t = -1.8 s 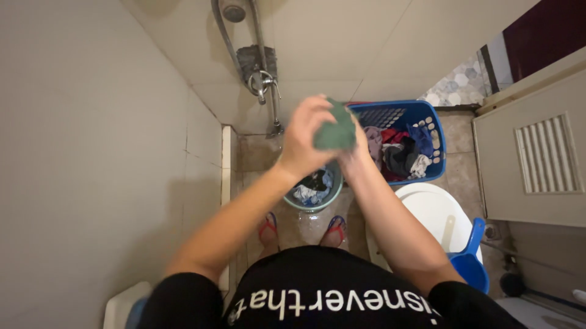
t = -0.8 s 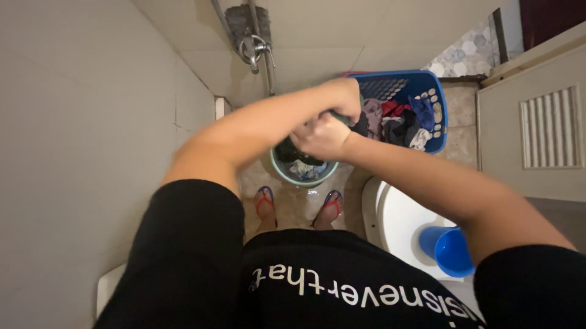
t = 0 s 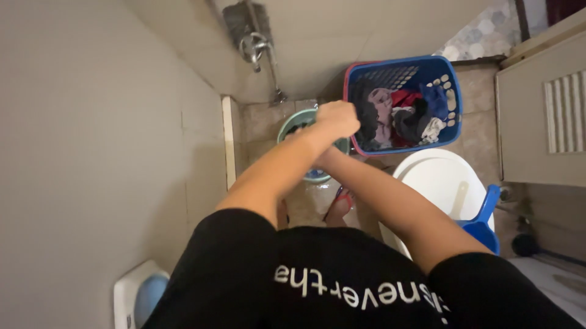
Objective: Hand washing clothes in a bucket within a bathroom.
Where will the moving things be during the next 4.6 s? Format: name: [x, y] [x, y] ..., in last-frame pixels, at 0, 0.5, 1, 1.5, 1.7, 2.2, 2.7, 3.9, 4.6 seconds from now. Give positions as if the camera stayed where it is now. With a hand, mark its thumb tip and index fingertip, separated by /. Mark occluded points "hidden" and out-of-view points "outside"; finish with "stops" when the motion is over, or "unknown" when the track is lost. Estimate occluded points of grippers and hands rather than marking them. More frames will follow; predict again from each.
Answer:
sage green garment: [341, 143] [394, 139] [448, 133] [457, 118] [438, 116] stops
dark olive garment: [295, 132] [295, 132] [295, 132] [295, 132] [295, 132] [302, 142] [305, 153] [328, 163] [318, 122]
left hand: [350, 124]/[345, 122] [384, 105]/[391, 122] [449, 101]/[431, 111] [445, 116]/[440, 111] [389, 102]/[395, 91] [284, 151]/[284, 127] [288, 152]/[288, 125] [319, 147]/[319, 138] [320, 128]/[326, 119]
right hand: [294, 159]/[291, 145] [421, 136]/[417, 143] [469, 137]/[466, 141] [439, 138]/[445, 130] [403, 146]/[402, 141] [315, 152]/[317, 135] [308, 172]/[311, 160] [336, 166]/[334, 149] [322, 152]/[327, 115]

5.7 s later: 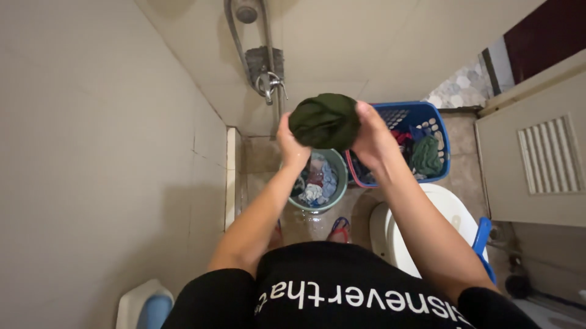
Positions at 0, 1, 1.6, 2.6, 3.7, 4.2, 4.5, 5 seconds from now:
dark olive garment: [324, 122] [340, 125] [313, 117] [305, 137] [436, 157] [457, 151] [449, 148] [449, 148]
left hand: [315, 128]/[300, 111] [348, 164]/[357, 120] [313, 84]/[326, 91] [327, 114]/[336, 116] [424, 147]/[418, 144] [415, 154]/[418, 147] [336, 129]/[338, 122] [281, 174]/[286, 156]
right hand: [357, 110]/[342, 101] [349, 95]/[332, 96] [310, 106]/[324, 97] [305, 139]/[317, 132] [445, 158]/[454, 148] [445, 152]/[452, 148] [392, 151]/[394, 151] [309, 178]/[307, 173]

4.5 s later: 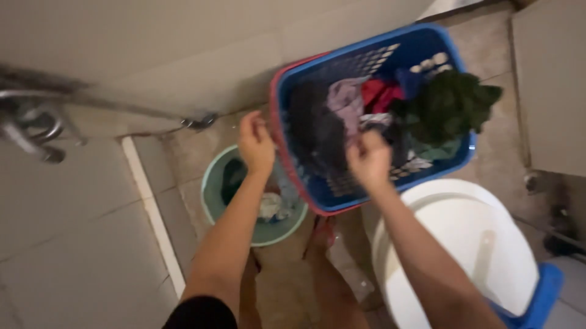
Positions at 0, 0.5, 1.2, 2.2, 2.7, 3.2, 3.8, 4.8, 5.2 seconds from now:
dark teal garment: [233, 179] [243, 187] [254, 204] [260, 174] [234, 196] [259, 197] [244, 205] [257, 226] [249, 219]
left hand: [262, 124]/[260, 112] [215, 196]/[212, 171] [217, 198]/[218, 176] [227, 180]/[259, 173] [203, 185]/[235, 178] [233, 195]/[253, 186] [235, 205]/[250, 205] [259, 242]/[265, 231] [259, 233]/[249, 233]
right hand: [353, 143]/[356, 142] [259, 185]/[255, 177] [254, 218]/[265, 194] [235, 176]/[222, 166] [244, 212]/[228, 194] [284, 188]/[267, 184] [295, 182]/[278, 182] [229, 185]/[233, 188] [237, 192]/[245, 186]

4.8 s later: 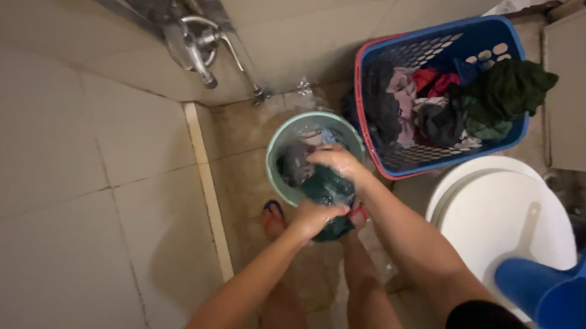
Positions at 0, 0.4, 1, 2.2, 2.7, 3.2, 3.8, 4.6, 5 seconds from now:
dark teal garment: [330, 199] [310, 196] [335, 174] [417, 79] [411, 74] stops
large dark gray garment: [380, 102] [380, 102] [380, 102] [380, 102] [380, 92] [398, 113] [359, 161] [348, 154] [340, 160]
left hand: [345, 209]/[343, 201] [331, 205]/[315, 207] [354, 194]/[327, 166] [406, 101]/[414, 88] [371, 90]/[379, 78] [364, 92]/[377, 80] [293, 142]/[311, 141] [328, 124]/[304, 110] [318, 152]/[317, 152]
right hand: [310, 156]/[310, 160] [304, 167]/[309, 163] [348, 138]/[351, 135] [454, 107]/[457, 103] [365, 134]/[387, 96] [396, 137]/[402, 122] [392, 225]/[402, 185] [336, 193]/[336, 191] [359, 145]/[365, 134]

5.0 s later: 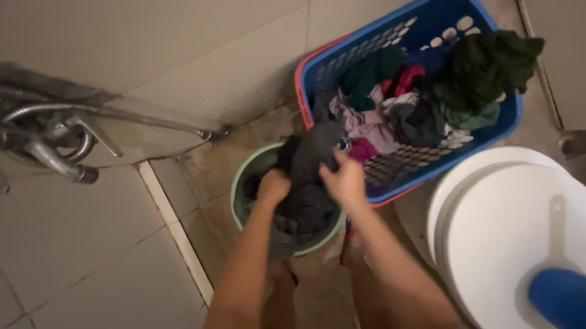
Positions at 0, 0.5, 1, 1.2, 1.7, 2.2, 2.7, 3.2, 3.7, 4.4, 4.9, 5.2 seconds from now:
large dark gray garment: [307, 187] [299, 193] [282, 203] [266, 162] stops
bunch of magenta, black and yellow clothes: [359, 149] [359, 149] [359, 149] [359, 149] [359, 149] [319, 110] [325, 114] [321, 115] [325, 115] [398, 105] [269, 193] [268, 169]
pale pink garment: [366, 123] [366, 123] [366, 123] [366, 123] [366, 123] [366, 123] [366, 123] [366, 123] [366, 123] [359, 139] [354, 150] [352, 158]
left hand: [287, 179]/[287, 178] [307, 188]/[279, 154] [252, 193]/[251, 188] [290, 145]/[294, 125] [321, 130]/[322, 132] [319, 130]/[319, 132] [317, 133]/[320, 137] [316, 134]/[318, 134] [320, 128]/[322, 129] [362, 158]/[336, 118] [233, 194]/[243, 174] [274, 182]/[240, 169]
right hand: [318, 170]/[324, 155] [258, 259]/[258, 243] [314, 222]/[310, 216] [352, 165]/[353, 156] [324, 145]/[308, 113] [320, 145]/[317, 139] [316, 146]/[307, 133] [319, 139]/[303, 113] [322, 142]/[322, 127] [418, 142]/[408, 139] [290, 215]/[299, 192] [279, 219]/[278, 182]

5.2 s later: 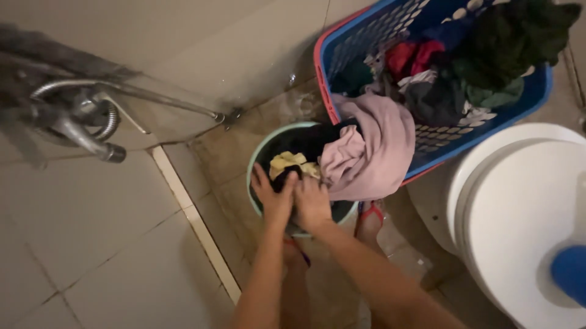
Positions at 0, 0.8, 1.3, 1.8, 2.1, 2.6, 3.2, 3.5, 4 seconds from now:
bunch of magenta, black and yellow clothes: [295, 164] [300, 176] [250, 179] stops
pale pink garment: [371, 148] [375, 136] [379, 154] [306, 175] [284, 192] [320, 189] [307, 196] [309, 201] [309, 202]
off-white garment: hidden hidden hidden [375, 108] [375, 108] [375, 108] [375, 108] [375, 108] [363, 116]
left hand: [292, 175]/[256, 163] [295, 191]/[261, 170] [363, 186]/[359, 126] [291, 216]/[289, 184] [267, 212]/[225, 187] [339, 182]/[297, 143] [316, 173]/[290, 150] [316, 167]/[293, 155] [313, 164]/[287, 151]
right hand: [297, 212]/[295, 175] [381, 144]/[413, 122] [388, 172]/[375, 165] [412, 128]/[417, 123] [312, 200]/[302, 192] [359, 174]/[354, 169] [355, 128]/[352, 125] [333, 121]/[334, 111] [353, 138]/[350, 127]

